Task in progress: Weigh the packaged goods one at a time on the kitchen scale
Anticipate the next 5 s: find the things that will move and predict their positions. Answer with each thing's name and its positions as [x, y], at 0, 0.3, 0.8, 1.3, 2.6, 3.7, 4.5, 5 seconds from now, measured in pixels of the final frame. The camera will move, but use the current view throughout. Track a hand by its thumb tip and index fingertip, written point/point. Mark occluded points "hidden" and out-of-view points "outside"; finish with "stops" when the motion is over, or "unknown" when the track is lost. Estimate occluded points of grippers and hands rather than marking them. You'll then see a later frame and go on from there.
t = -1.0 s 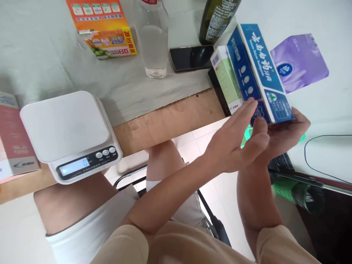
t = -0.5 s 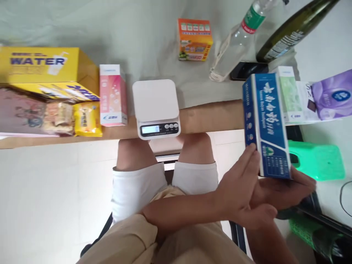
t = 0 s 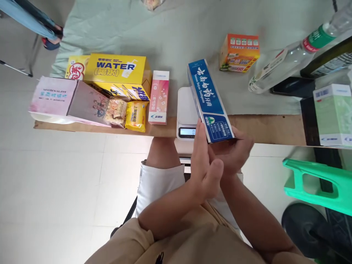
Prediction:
blue toothpaste box: [210, 100] [201, 98] [202, 98] [202, 98] [203, 97] [160, 87] [156, 84] [156, 81]
left hand: [216, 163]/[202, 123] [198, 148]/[190, 117] [190, 147]/[183, 120] [170, 158]/[177, 164] [183, 154]/[183, 146] [169, 148]/[177, 156] stops
right hand: [202, 138]/[221, 133] [193, 133]/[211, 127] [199, 144]/[213, 132] [230, 159]/[230, 152] [194, 111]/[205, 83] [156, 90]/[165, 75] [156, 101]/[163, 86] [239, 132]/[245, 125]

